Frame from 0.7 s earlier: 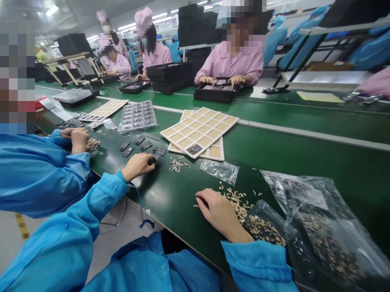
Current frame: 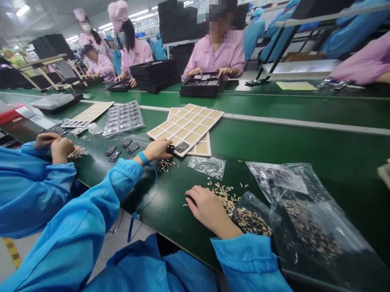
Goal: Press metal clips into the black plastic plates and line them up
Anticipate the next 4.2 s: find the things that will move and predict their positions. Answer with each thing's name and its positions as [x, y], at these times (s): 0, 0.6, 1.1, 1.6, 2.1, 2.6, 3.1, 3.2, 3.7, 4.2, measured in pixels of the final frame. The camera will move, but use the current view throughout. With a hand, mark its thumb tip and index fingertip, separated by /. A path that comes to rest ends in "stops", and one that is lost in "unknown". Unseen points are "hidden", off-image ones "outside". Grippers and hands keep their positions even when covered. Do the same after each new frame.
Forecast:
black plastic plate: [171, 149] [162, 135] [172, 142] stops
black plastic plate: [147, 153] [147, 153] [147, 153] [147, 153] [147, 153] [148, 155] [158, 131] [165, 132] stops
left hand: [170, 155]/[172, 144] [165, 132]/[168, 130] [167, 147]/[167, 146] [171, 146]/[169, 144] [156, 145]/[152, 140] [148, 158]/[146, 155] [160, 134]/[158, 134] [165, 132]/[162, 130] [167, 136]/[164, 132] [169, 138]/[166, 135]

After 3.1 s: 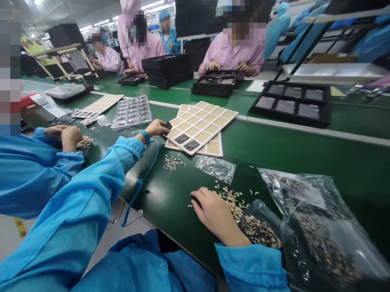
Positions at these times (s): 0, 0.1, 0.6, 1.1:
black plastic plate: [168, 127] [175, 129] stops
left hand: [169, 131]/[167, 131] [174, 129]/[171, 127] [176, 133]/[173, 129] [178, 135]/[175, 133]

